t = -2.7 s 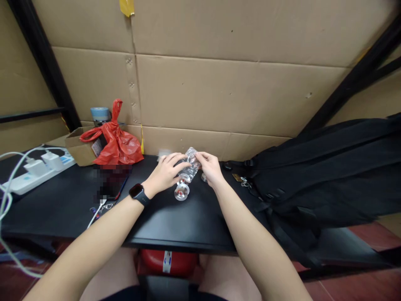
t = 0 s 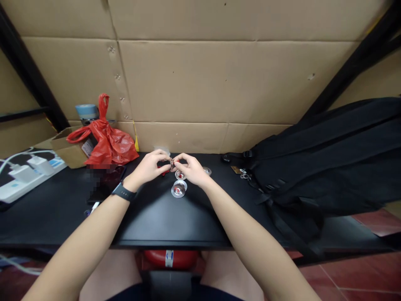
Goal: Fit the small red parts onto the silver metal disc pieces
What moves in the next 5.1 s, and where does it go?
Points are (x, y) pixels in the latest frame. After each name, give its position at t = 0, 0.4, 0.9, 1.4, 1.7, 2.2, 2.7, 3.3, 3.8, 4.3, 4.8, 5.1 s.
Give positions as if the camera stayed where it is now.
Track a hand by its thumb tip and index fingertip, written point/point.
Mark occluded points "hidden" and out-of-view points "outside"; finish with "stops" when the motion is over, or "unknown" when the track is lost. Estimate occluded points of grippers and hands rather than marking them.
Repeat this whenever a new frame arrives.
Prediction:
silver metal disc: (172, 163) (169, 162) (204, 169) (204, 170) (204, 172) (204, 172) (204, 172) hidden hidden hidden hidden hidden
silver metal disc: (180, 175) (180, 175) (180, 175) (180, 175) (180, 175) (178, 168) (173, 161) (203, 168) (204, 171) hidden hidden hidden
silver metal disc: (179, 188) (179, 188) (179, 188) (179, 188) (179, 188) (179, 188) (179, 188) (179, 188) (179, 188) (178, 188) (175, 177) (176, 165)
left hand: (171, 166)/(173, 164) (169, 164)/(169, 165) (154, 165)/(153, 167) (158, 166)/(157, 167) (159, 164)/(158, 167) (164, 164)/(166, 165) (173, 164)/(174, 164) (157, 162)/(155, 165) (157, 165)/(154, 168) (158, 163)/(158, 165) (163, 164)/(163, 167) (174, 169)/(175, 166)
right hand: (174, 163)/(176, 163) (170, 165)/(175, 161) (203, 173)/(204, 165) (203, 176)/(201, 167) (200, 173)/(196, 164) (180, 166)/(182, 169) (172, 161)/(177, 165) (200, 172)/(202, 163) (199, 174)/(199, 165) (180, 194)/(176, 190) (177, 177)/(176, 177) (177, 161)/(180, 163)

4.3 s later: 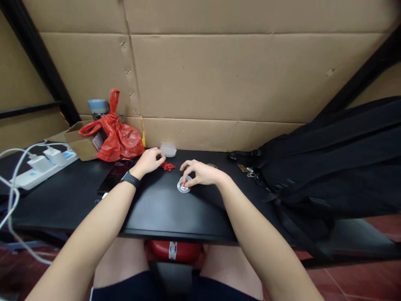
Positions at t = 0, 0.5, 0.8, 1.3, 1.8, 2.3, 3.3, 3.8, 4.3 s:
silver metal disc: (185, 183) (182, 173) (184, 161) (184, 160) (181, 160) (181, 157) (211, 167) stops
silver metal disc: hidden (187, 183) (187, 183) (187, 183) (187, 183) (187, 183) (187, 183) (186, 179) (183, 163)
left hand: (165, 158)/(165, 161) (170, 159)/(170, 162) (181, 164)/(182, 162) (183, 161)/(183, 162) (181, 161)/(181, 161) (177, 158)/(178, 160) (163, 161)/(163, 163) (171, 160)/(170, 164) (183, 167)/(181, 170)
right hand: (187, 189)/(183, 185) (184, 172)/(183, 172) (185, 157)/(188, 159) (183, 156)/(187, 155) (180, 161)/(183, 155) (180, 164)/(182, 151) (210, 173)/(206, 165) (185, 176)/(187, 176) (184, 163)/(184, 167)

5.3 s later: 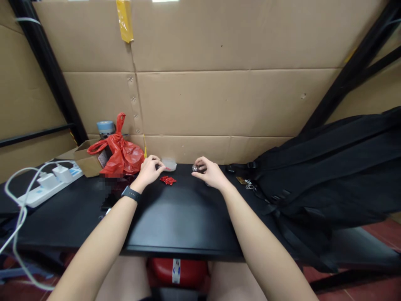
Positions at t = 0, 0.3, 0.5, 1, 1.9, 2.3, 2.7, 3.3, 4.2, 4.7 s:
silver metal disc: (196, 168) (211, 176) (209, 181) (209, 179) (200, 175) stops
left hand: (166, 167)/(165, 169) (165, 174)/(163, 175) (166, 176)/(163, 178) (175, 186)/(169, 173) (173, 190)/(167, 178) (174, 188)/(167, 175) (174, 188)/(167, 175) (179, 190)/(182, 183) (183, 180)/(183, 183) (177, 175)/(176, 171)
right hand: (192, 175)/(196, 166) (210, 180)/(210, 173) (211, 185)/(209, 177) (210, 188)/(206, 177) (200, 181)/(205, 171) unknown

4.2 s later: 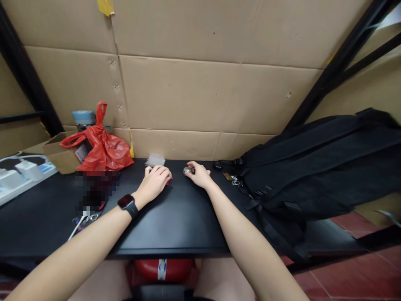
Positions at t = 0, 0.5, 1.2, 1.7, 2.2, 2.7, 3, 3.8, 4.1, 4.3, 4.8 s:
silver metal disc: (188, 171) (186, 170) (166, 174) (166, 174) (166, 173) (168, 174) (169, 175) (176, 185) (180, 193) stops
small red part: hidden (164, 172) (164, 173) (164, 173) (165, 173) (168, 174) (169, 175) (179, 183) (182, 191) stops
left hand: (169, 177)/(169, 179) (163, 172)/(162, 167) (164, 174)/(163, 167) (164, 175)/(162, 168) (164, 175)/(164, 169) (166, 174)/(165, 171) (167, 175)/(166, 173) (169, 193)/(170, 179) (164, 189)/(166, 187) (163, 188)/(165, 187) (167, 187)/(165, 189)
right hand: (186, 173)/(187, 165) (187, 171)/(188, 165) (166, 182)/(169, 166) (166, 183)/(168, 167) (166, 183)/(170, 168) (173, 173)/(171, 175) (171, 177)/(170, 177) (182, 180)/(182, 183) (184, 182)/(185, 183) (188, 177)/(188, 171) (188, 173)/(189, 167)

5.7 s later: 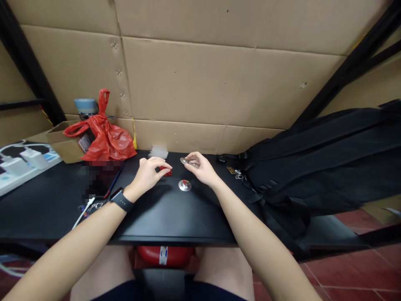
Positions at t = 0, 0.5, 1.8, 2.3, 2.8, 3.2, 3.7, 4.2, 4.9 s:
silver metal disc: (184, 161) (173, 163) (173, 160) (174, 161) (173, 162) (174, 166) (176, 173) (171, 174) (173, 171)
silver metal disc: (185, 185) (185, 185) (185, 185) (185, 185) (185, 185) (185, 185) (185, 185) (183, 183) (175, 171)
small red part: (185, 182) (185, 182) hidden hidden hidden hidden hidden (184, 180) (177, 171)
small red part: hidden (171, 162) (170, 161) (168, 160) (170, 162) (169, 158) (173, 173) (169, 171) (170, 170)
left hand: (170, 169)/(171, 170) (171, 163)/(167, 158) (173, 163)/(163, 160) (173, 164)/(165, 160) (171, 164)/(166, 161) (171, 162)/(170, 157) (174, 176)/(175, 175) (169, 171)/(169, 172) (171, 171)/(170, 172)
right hand: (184, 165)/(187, 160) (174, 171)/(179, 158) (171, 170)/(178, 162) (170, 171)/(178, 163) (174, 167)/(173, 166) (177, 169)/(176, 171) (178, 173)/(177, 174) (184, 182)/(184, 183) (175, 171)/(175, 167)

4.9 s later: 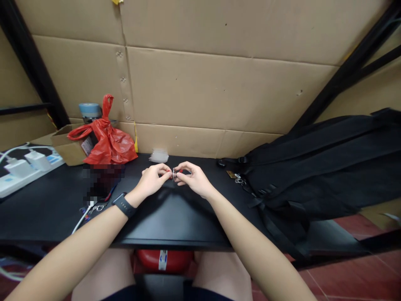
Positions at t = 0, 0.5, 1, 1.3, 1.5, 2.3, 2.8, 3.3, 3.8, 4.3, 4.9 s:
small clear plastic bag: hidden hidden hidden (148, 143) (158, 151) (185, 178) (187, 182) (183, 179) (183, 178) (183, 177) (187, 183)
silver metal disc: (174, 174) (178, 171) (186, 167) (188, 165) (190, 162) (200, 188) (199, 189) (190, 186) (188, 181) (184, 175) (185, 178)
silver metal disc: (175, 175) (180, 171) (188, 167) (190, 165) (192, 163) (201, 188) (200, 189) (192, 186) (190, 181) (186, 175) (186, 178)
small red part: (178, 175) (184, 172) (192, 169) (194, 168) (196, 166) (205, 184) (201, 186) (194, 184) hidden hidden (190, 180)
small red part: (171, 173) (174, 172) (181, 169) (184, 167) (185, 164) hidden hidden hidden hidden hidden hidden
left hand: (172, 174)/(171, 175) (163, 166)/(164, 167) (153, 168)/(159, 161) (148, 156)/(152, 148) (159, 159)/(158, 155) (189, 201)/(194, 195) (188, 205)/(196, 196) (187, 204)/(194, 197) (187, 203)/(194, 196) (186, 200)/(190, 194) (182, 197)/(184, 186)
right hand: (176, 174)/(176, 170) (176, 178)/(176, 165) (183, 173)/(184, 162) (185, 171)/(186, 160) (188, 168)/(189, 158) (203, 195)/(199, 181) (201, 198)/(197, 185) (198, 191)/(190, 182) (190, 185)/(187, 177) (187, 177)/(185, 169) (196, 201)/(191, 186)

